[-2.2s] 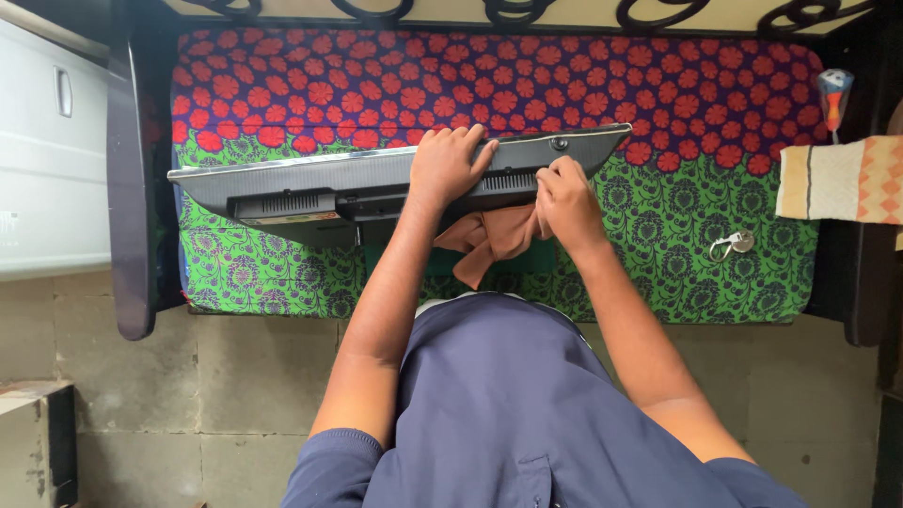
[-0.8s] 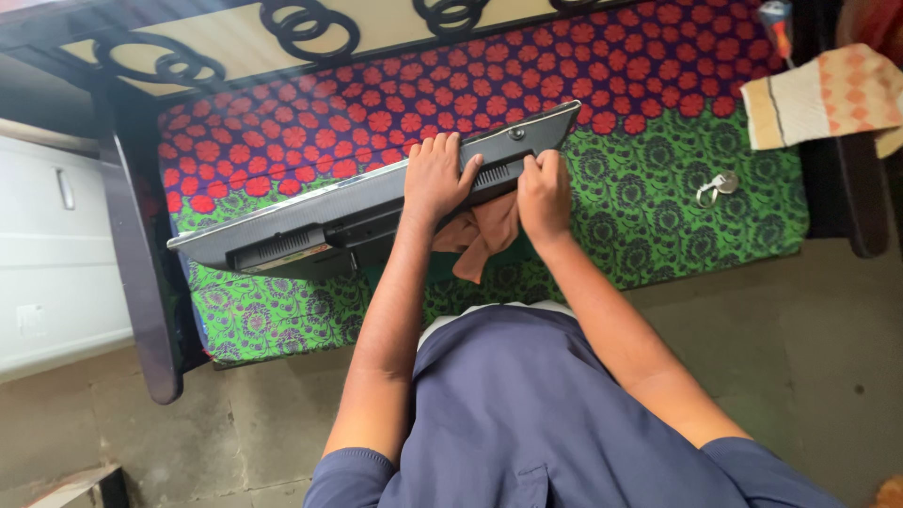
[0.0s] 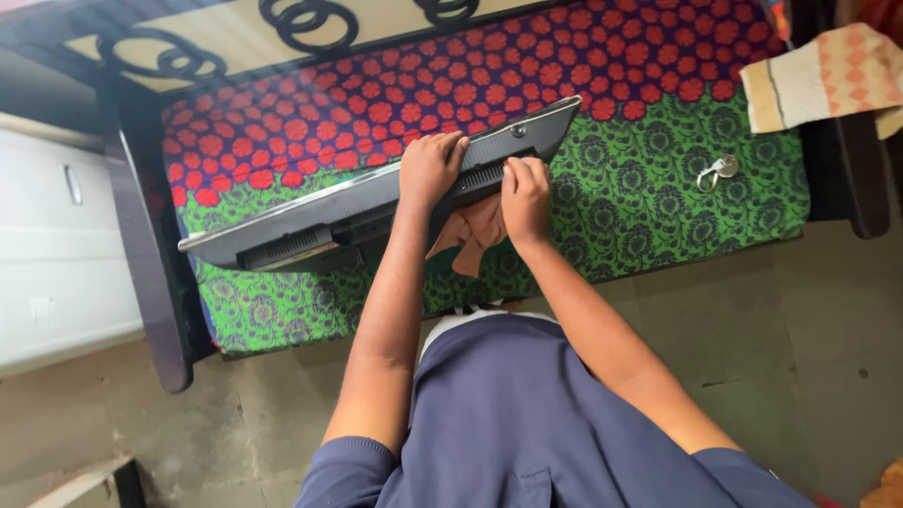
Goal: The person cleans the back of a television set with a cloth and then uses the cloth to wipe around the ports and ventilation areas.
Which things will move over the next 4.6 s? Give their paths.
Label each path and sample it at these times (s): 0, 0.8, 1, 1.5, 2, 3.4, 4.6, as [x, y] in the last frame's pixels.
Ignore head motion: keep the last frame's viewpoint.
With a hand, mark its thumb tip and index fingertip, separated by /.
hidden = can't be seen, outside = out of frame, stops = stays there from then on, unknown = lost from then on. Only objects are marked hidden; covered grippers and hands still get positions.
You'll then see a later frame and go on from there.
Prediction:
peach cleaning cloth: [473, 231] [471, 235] [470, 235] [461, 245] stops
left hand: [467, 141]/[460, 136] [456, 150]/[443, 141] [424, 150]/[412, 162] stops
right hand: [507, 170]/[506, 160] [501, 169]/[508, 162] [498, 169]/[500, 168] [459, 202]/[451, 189] [451, 208]/[441, 195] [465, 198]/[459, 185] [470, 204]/[463, 183]

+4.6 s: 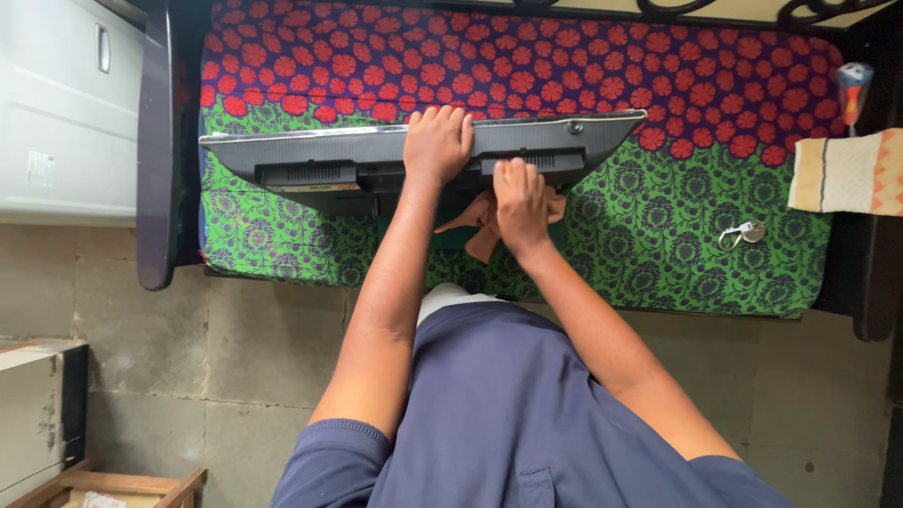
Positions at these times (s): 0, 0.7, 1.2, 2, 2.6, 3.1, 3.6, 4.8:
right hand: [503, 182]/[501, 160] [504, 184]/[504, 161] [511, 185]/[509, 165] [512, 178]/[509, 160] [508, 182]/[505, 160] [545, 174]/[545, 158] [553, 173]/[555, 155] [493, 180]/[487, 167]

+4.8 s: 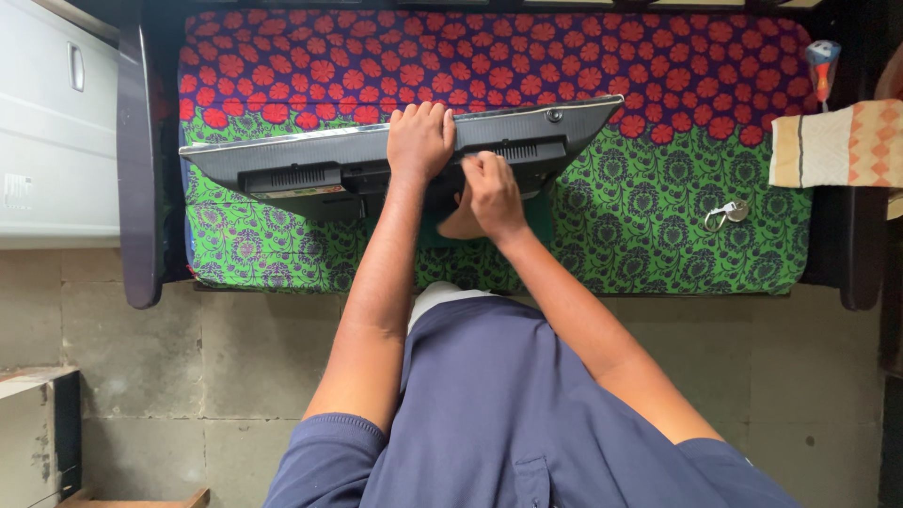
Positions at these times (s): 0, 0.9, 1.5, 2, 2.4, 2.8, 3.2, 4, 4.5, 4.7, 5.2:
peach cleaning cloth: [461, 220] [517, 202] [520, 207] [522, 201] [522, 205] [521, 204] [510, 198] [500, 206] [502, 205] [508, 201] [497, 205]
right hand: [475, 174]/[469, 162] [542, 154]/[542, 143] [544, 158]/[535, 149] [542, 155]/[537, 150] [536, 154]/[533, 150] [536, 154]/[534, 149] [535, 149]/[540, 146] [530, 159]/[532, 157] [519, 156]/[519, 154] [520, 156]/[520, 153] [513, 166]/[512, 163]

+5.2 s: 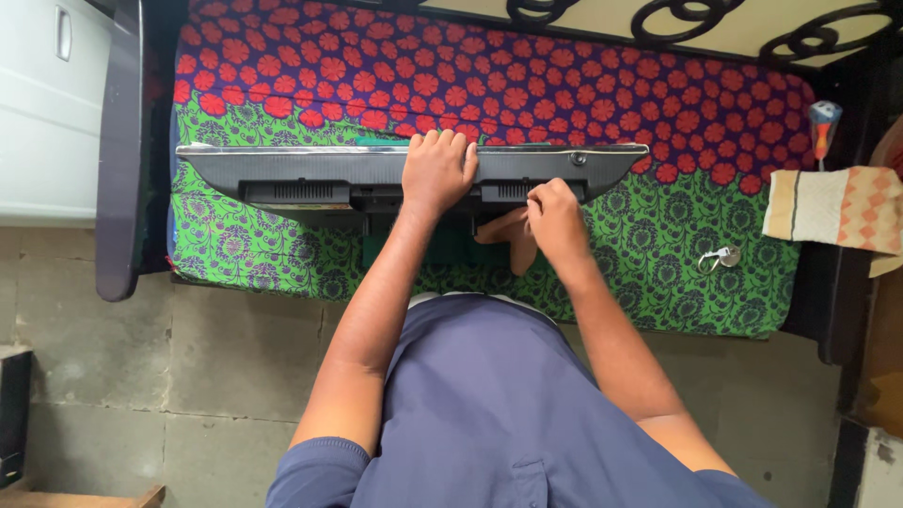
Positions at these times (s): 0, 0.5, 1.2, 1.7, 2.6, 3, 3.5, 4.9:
peach cleaning cloth: [512, 233] [510, 235] [489, 228] [550, 239] [528, 233] [491, 252] [576, 234] [508, 249]
left hand: [475, 145]/[458, 154] [490, 159]/[470, 145] [489, 144]/[475, 148] stops
right hand: [532, 196]/[532, 192] [531, 204]/[531, 187] [511, 204]/[507, 189] [486, 204]/[482, 188] [554, 191]/[555, 183] [507, 194]/[504, 184] [522, 191]/[523, 179] [511, 187]/[509, 180]

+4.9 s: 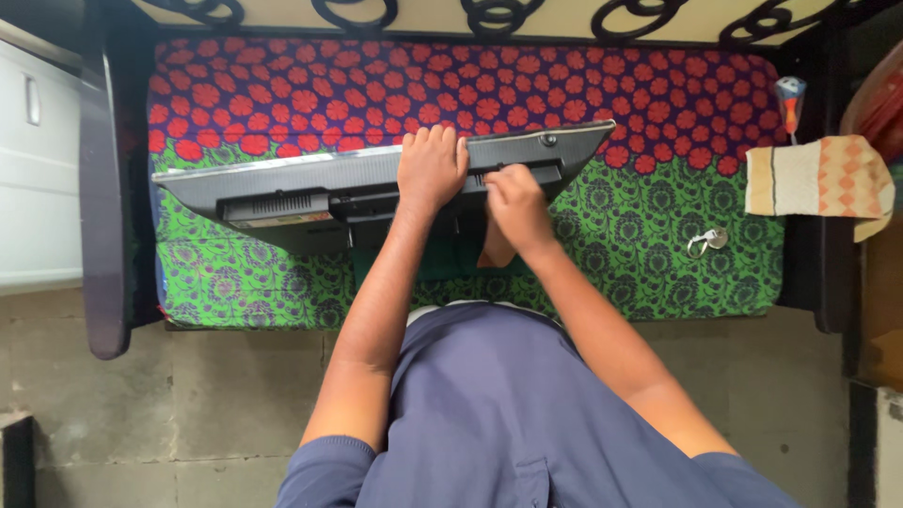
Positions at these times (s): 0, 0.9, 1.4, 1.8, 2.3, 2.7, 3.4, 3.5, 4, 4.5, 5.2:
peach cleaning cloth: [495, 246] [492, 237] [485, 204] [459, 186] [469, 190] [517, 213] [530, 201] [532, 204] [534, 213] [526, 217] [466, 227]
left hand: [464, 142]/[450, 148] [463, 144]/[458, 133] [471, 165]/[461, 150] [414, 128]/[423, 118] [445, 120]/[438, 104] [538, 159]/[545, 141] [523, 151]/[524, 135] [531, 150]/[531, 134] [553, 158]/[560, 138] [542, 163]/[546, 143] [438, 191]/[431, 173]
right hand: [491, 185]/[488, 179] [480, 183]/[477, 176] [477, 135]/[475, 131] [484, 133]/[489, 137] [507, 133]/[521, 138] [568, 101]/[557, 124] [599, 101]/[576, 124] [598, 101]/[576, 125] [624, 113]/[584, 114] [590, 100]/[575, 115] [456, 209]/[459, 151]

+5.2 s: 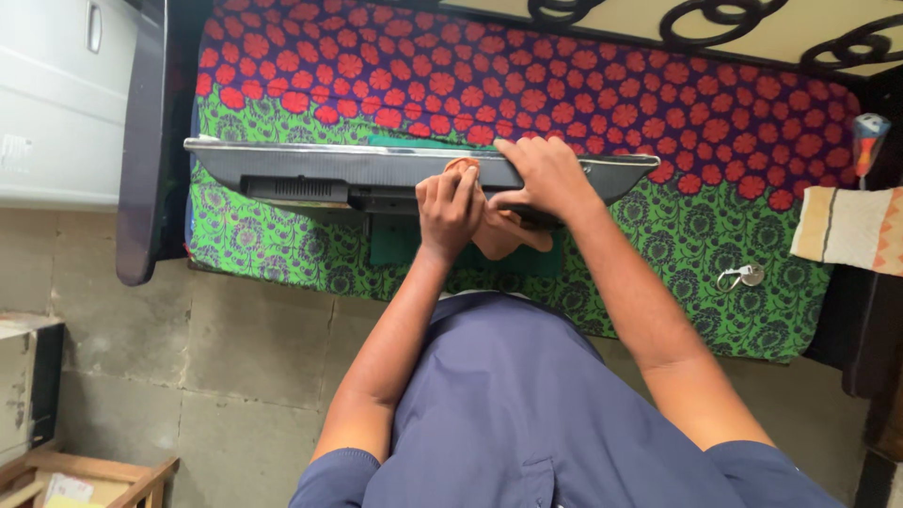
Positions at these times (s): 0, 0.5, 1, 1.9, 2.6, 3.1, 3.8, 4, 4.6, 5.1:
black flat-screen television: [419, 185] [465, 183] [462, 186] [460, 168] stops
peach cleaning cloth: [498, 226] [526, 223] [518, 231] [532, 230] [523, 222] [500, 254] [503, 253] [502, 255] [486, 251] [517, 261]
left hand: [476, 184]/[473, 165] [502, 197]/[504, 172] [494, 213]/[500, 183] [514, 184]/[512, 160] [481, 179]/[480, 158] [479, 195]/[477, 161] [506, 199]/[503, 165] [510, 202]/[507, 173] [535, 176]/[536, 173] [523, 191]/[529, 165]
right hand: [491, 206]/[504, 147] [542, 193]/[560, 145] [519, 131]/[536, 145] [524, 109]/[531, 115] [525, 103]/[530, 110] [527, 103]/[534, 111] [527, 105]/[534, 111] [527, 103]/[533, 111] [527, 106]/[533, 114] [539, 109]/[540, 107]

